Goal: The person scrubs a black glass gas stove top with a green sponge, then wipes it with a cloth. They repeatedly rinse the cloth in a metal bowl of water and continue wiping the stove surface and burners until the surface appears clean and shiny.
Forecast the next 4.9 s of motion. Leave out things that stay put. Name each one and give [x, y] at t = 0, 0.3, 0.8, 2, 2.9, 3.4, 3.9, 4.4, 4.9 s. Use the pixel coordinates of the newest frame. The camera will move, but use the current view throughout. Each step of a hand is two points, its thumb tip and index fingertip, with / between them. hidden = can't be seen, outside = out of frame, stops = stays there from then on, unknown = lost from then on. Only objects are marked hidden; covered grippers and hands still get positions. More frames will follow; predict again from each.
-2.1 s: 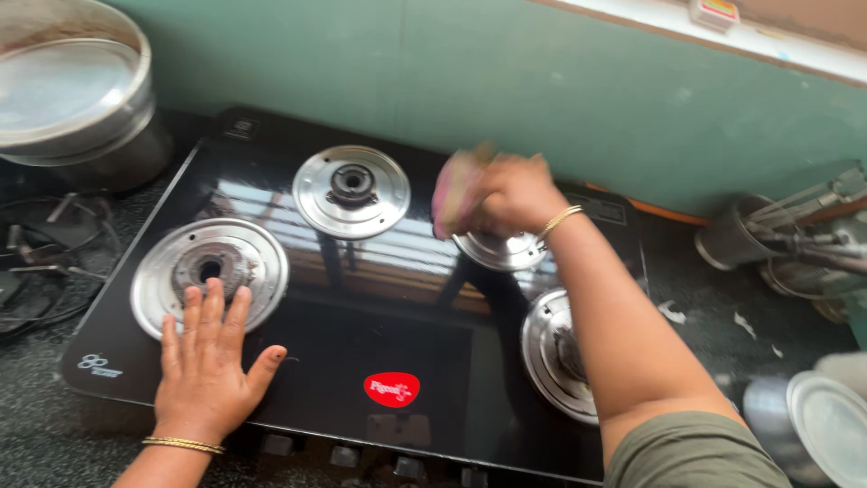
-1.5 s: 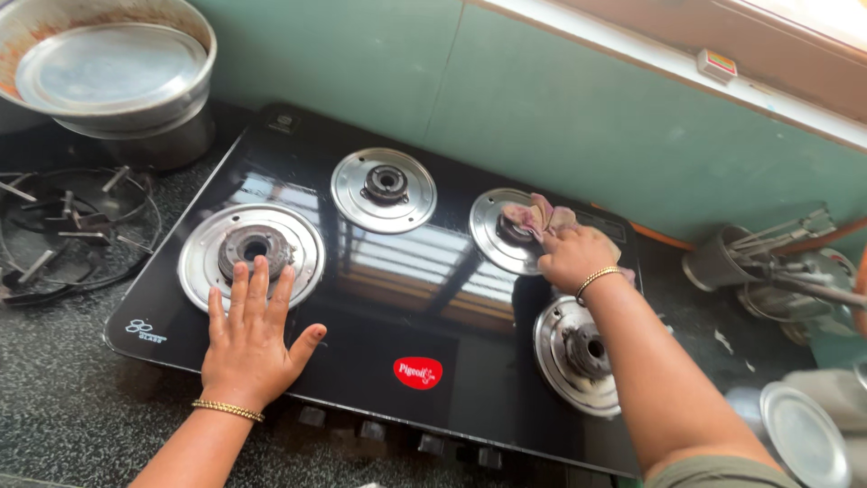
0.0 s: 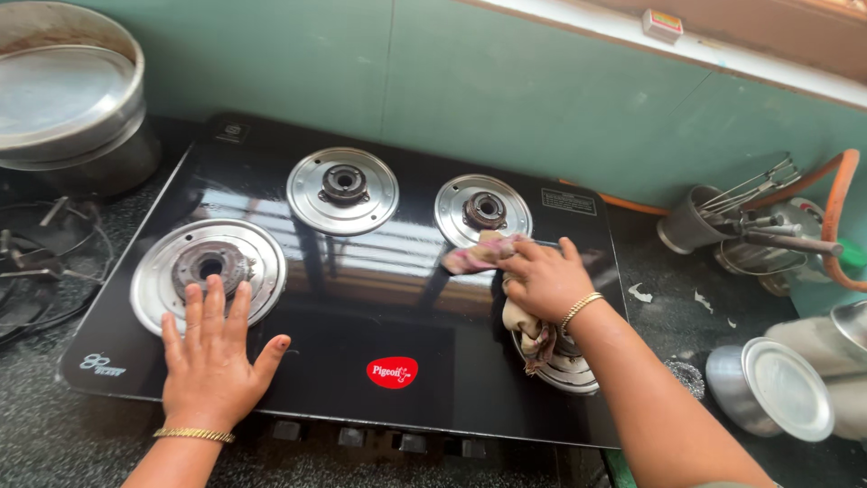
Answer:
beige cloth with pink circles: [512, 287] [535, 270] [586, 250] [531, 404] [473, 451] [232, 445] [241, 476] [299, 468] outside
black glass four-burner gas stove: [373, 285] [373, 285] [373, 285] [373, 285] [373, 285] [373, 285] [352, 283] [370, 289] [357, 281]
left hand: [282, 343]/[241, 285] [278, 353]/[238, 294] [273, 351]/[230, 293] [315, 318]/[291, 265] [201, 392]/[229, 399] [232, 361]/[261, 370] [209, 367]/[219, 379] [196, 343]/[243, 362] [168, 332]/[224, 331]
right hand: [514, 283]/[505, 262] [539, 248]/[537, 227] [585, 218]/[594, 210] [564, 382]/[624, 396] [572, 458]/[582, 439] outside/[223, 482] [280, 473]/[284, 456] outside/[361, 472] outside/[547, 475]

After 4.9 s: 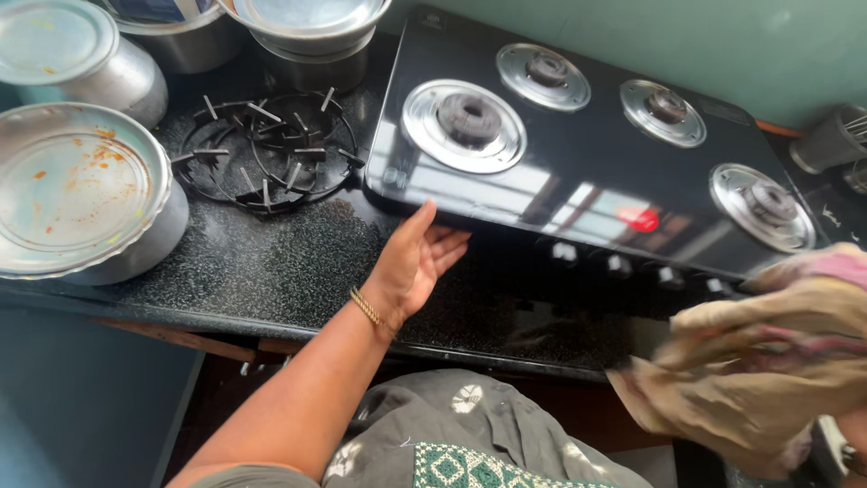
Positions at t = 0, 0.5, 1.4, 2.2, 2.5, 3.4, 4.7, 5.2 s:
beige cloth with pink circles: [752, 359] [507, 302] [505, 258] [660, 301] [657, 304] [591, 306] [719, 237] [786, 253]
black glass four-burner gas stove: [596, 163] [647, 102] [658, 50] [639, 70] [625, 66] [636, 63] hidden hidden
left hand: [430, 201]/[452, 209] [458, 70]/[472, 88] outside/[473, 10] [411, 33]/[431, 36] [456, 3]/outside outside unknown
right hand: [854, 337]/[805, 294] [434, 342]/[408, 315] [566, 142]/[578, 125] [753, 279]/[771, 294] [667, 293]/[705, 275] [631, 289]/[602, 271] [722, 181]/[737, 182] [778, 224]/[815, 224]

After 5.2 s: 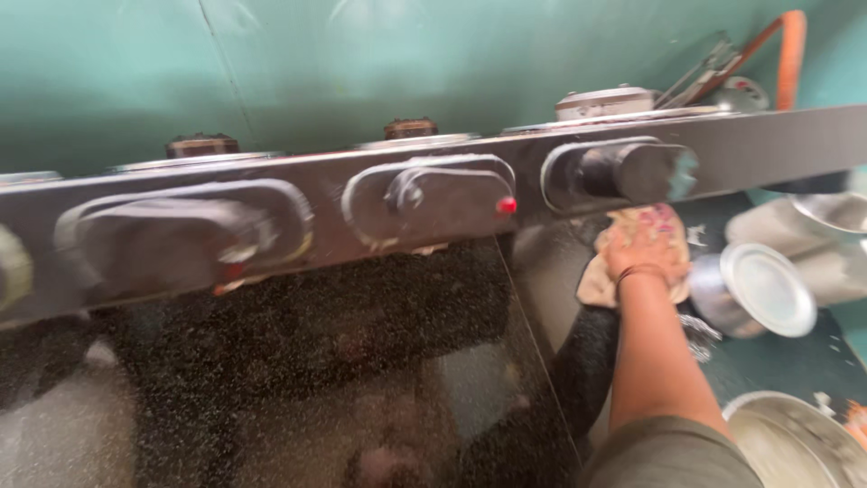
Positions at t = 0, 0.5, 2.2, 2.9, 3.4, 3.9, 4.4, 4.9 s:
beige cloth with pink circles: [630, 255] [444, 265] [627, 379] [581, 399] [613, 362] [638, 334] [443, 485] outside
black glass four-burner gas stove: hidden [218, 175] hidden hidden hidden [262, 303] [186, 423] [251, 391]
right hand: [611, 228]/[646, 212] [399, 271]/[420, 230] [600, 375]/[628, 340] [556, 432]/[543, 378] [560, 213]/[568, 201] [618, 285]/[642, 279] outside/[404, 472] outside

